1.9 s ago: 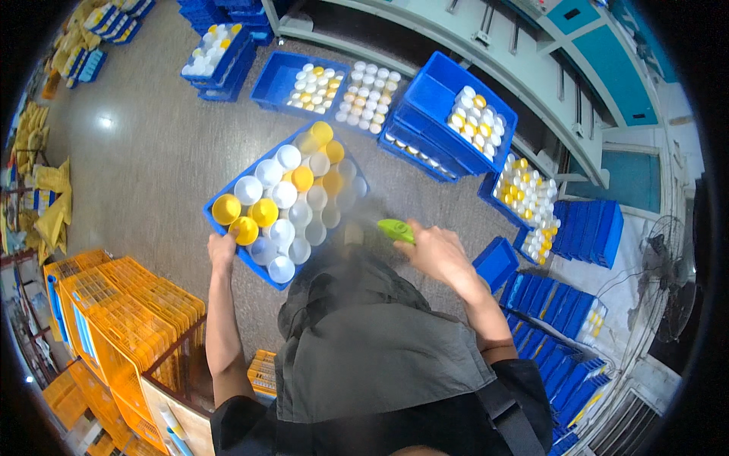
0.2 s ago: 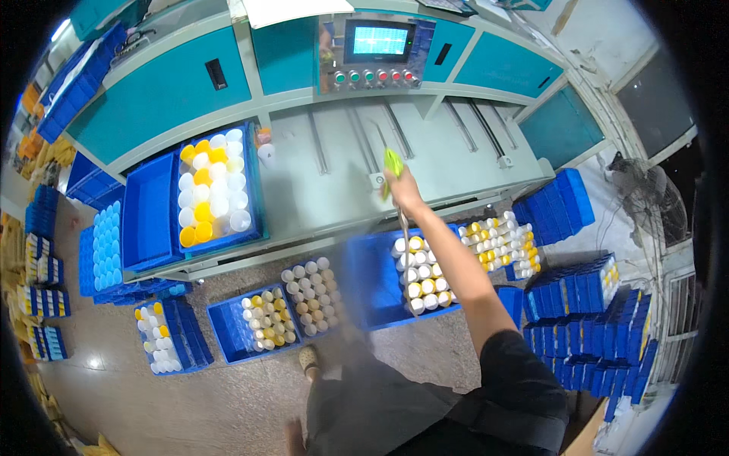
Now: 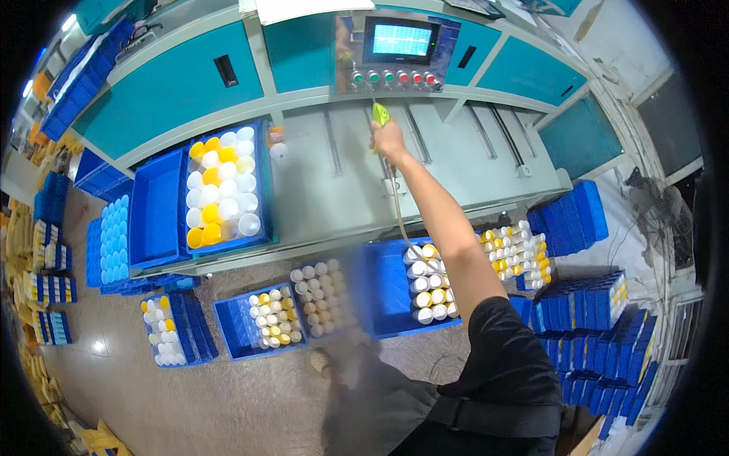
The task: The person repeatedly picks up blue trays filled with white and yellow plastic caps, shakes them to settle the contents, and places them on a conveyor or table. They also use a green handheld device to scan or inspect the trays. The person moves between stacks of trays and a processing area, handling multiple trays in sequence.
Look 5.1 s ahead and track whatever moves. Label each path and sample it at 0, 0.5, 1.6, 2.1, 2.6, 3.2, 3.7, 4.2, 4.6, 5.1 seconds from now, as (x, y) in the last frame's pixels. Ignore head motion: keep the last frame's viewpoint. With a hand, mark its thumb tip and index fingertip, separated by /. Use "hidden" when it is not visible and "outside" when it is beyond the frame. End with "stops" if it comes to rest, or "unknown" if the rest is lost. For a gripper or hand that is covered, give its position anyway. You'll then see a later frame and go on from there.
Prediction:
green air blow gun: (380, 115) (352, 234) (533, 245) (528, 410) outside outside outside outside outside outside
left hand: (310, 407)/(316, 413) (320, 412)/(326, 416) (287, 393)/(288, 396) (426, 379)/(435, 366) unknown
right hand: (372, 125)/(379, 128) (360, 235)/(361, 231) (529, 260)/(537, 257) (523, 417)/(525, 415) outside outside outside outside outside outside

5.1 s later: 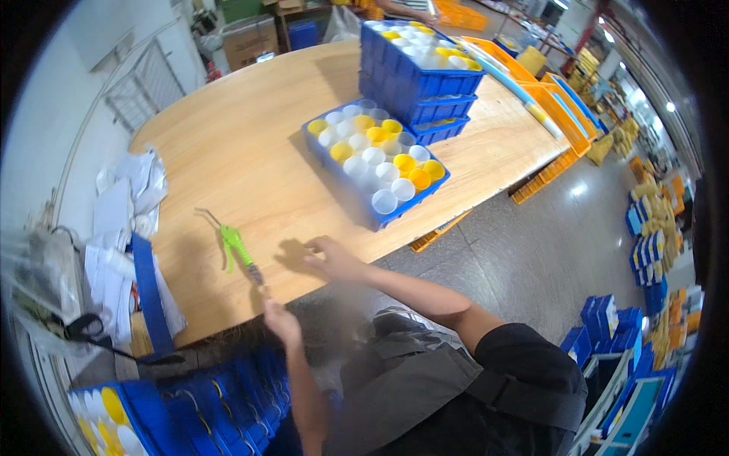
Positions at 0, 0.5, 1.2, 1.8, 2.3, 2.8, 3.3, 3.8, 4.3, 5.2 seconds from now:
blue tray of empty white and yellow cups: (375, 157) (372, 165) (411, 31) (426, 52) (414, 50) (395, 73) (353, 157) (357, 198) (357, 198) hidden
stack of blue trays with cups: (419, 78) (419, 78) (419, 78) (411, 95) (430, 122) (413, 175) (365, 242) (359, 260) (359, 260) hidden
left hand: (274, 300)/(269, 288) (329, 207)/(323, 202) (369, 39)/(369, 41) (380, 81)/(378, 87) (385, 112)/(384, 117) (344, 183)/(343, 182) (352, 307)/(352, 302) (524, 342)/(521, 345) (666, 281)/(665, 284) (629, 411)/(631, 405)
right hand: (307, 257)/(312, 241) (425, 155)/(423, 153) (474, 28)/(466, 25) (460, 60)/(450, 65) (417, 106)/(412, 108) (403, 170)/(396, 167) (365, 241)/(350, 238) (387, 255)/(374, 256) (461, 387)/(456, 390) (511, 437)/(509, 437)

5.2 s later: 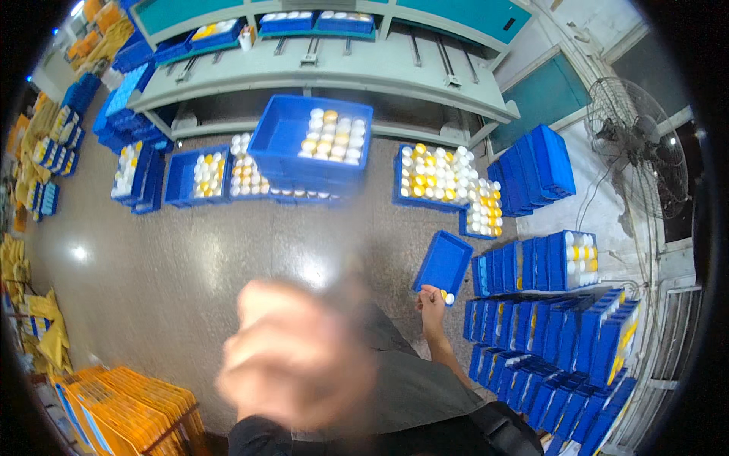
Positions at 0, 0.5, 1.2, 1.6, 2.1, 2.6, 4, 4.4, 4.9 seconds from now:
left hand: (350, 356)/(322, 366) (235, 80)/(209, 146) (199, 86)/(206, 91) (242, 91)/(238, 86) (279, 39)/(273, 28) (279, 41)/(271, 33) (274, 54)/(270, 41) stops
right hand: (424, 291)/(422, 288) (389, 165)/(386, 163) (292, 143)/(299, 146) (304, 146)/(319, 134) (307, 186)/(321, 180) (315, 71)/(324, 57) (313, 48)/(320, 37) (328, 25)/(328, 28) (329, 28)/(332, 29)

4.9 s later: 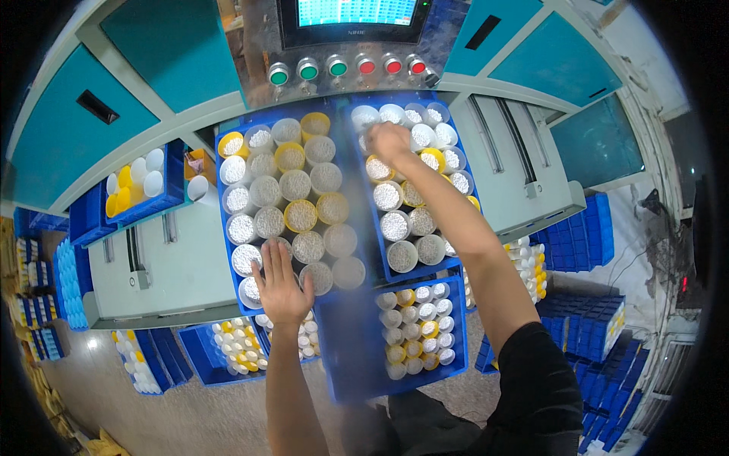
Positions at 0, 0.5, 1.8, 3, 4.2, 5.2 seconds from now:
bunch of white filled cups: (267, 288) (267, 288) (237, 360) (271, 332) stops
bunch of white filled cups: (333, 276) (333, 276) (316, 359) (297, 324) stops
bunch of white filled cups: (416, 253) (416, 253) (416, 253) hidden (405, 312) (265, 350)
bunch of white filled cups: (489, 246) (489, 246) (489, 246) hidden (471, 272) (311, 333)
left hand: (308, 274)/(282, 242) (307, 274)/(282, 243) (232, 370)/(225, 379) (265, 340)/(266, 341) (409, 310)/(401, 319) (279, 344)/(278, 345)
right hand: (373, 141)/(376, 141) (398, 97)/(393, 97) (314, 362)/(334, 366) (291, 328)/(297, 329) (482, 266)/(495, 269) (311, 331)/(317, 329)

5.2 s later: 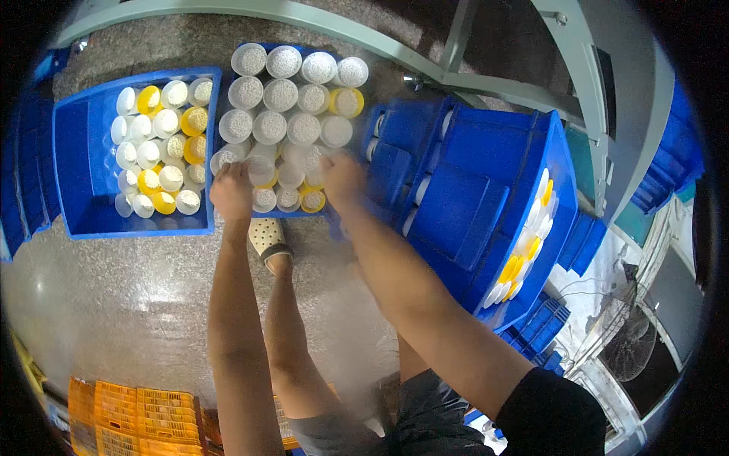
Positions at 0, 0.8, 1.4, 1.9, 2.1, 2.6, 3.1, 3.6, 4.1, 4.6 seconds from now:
bunch of white filled cups: (244, 163) (395, 229) (395, 229) hidden hidden hidden hidden hidden hidden hidden
bunch of white filled cups: (313, 163) (467, 233) hidden hidden hidden hidden hidden hidden hidden hidden
left hand: (246, 163)/(242, 167) (326, 355)/(323, 359) (591, 313)/(589, 301) (647, 150)/(643, 146) (645, 145)/(641, 142) (645, 152)/(644, 148) (646, 148)/(643, 146) (641, 141)/(637, 141) (643, 143)/(639, 140) (644, 147)/(641, 144)
right hand: (319, 160)/(329, 160) (525, 316)/(521, 307) (503, 336)/(500, 324) (644, 201)/(646, 194) (654, 146)/(659, 133) (647, 109)/(645, 104) (627, 90)/(625, 87) (677, 132)/(676, 128) unknown

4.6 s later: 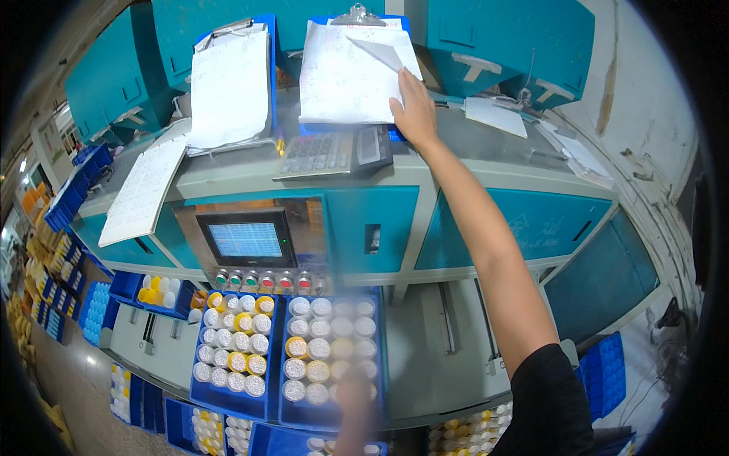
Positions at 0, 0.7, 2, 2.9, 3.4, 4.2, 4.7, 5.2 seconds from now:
bunch of yellow and white filled cups: (306, 381) (306, 381) (306, 381) (306, 381) (337, 382) outside outside outside
bunch of yellow and white filled cups: (369, 367) (369, 367) (369, 367) (369, 367) (369, 367) (353, 347) outside (298, 455)
left hand: (356, 381)/(355, 381) (356, 384)/(356, 378) (360, 388)/(361, 379) (360, 384)/(359, 374) (358, 386)/(358, 381) outside outside outside
right hand: (392, 99)/(402, 71) (408, 88)/(401, 62) (408, 84)/(411, 48) (403, 83)/(408, 48) (420, 178)/(410, 164) (371, 343)/(357, 343) outside outside

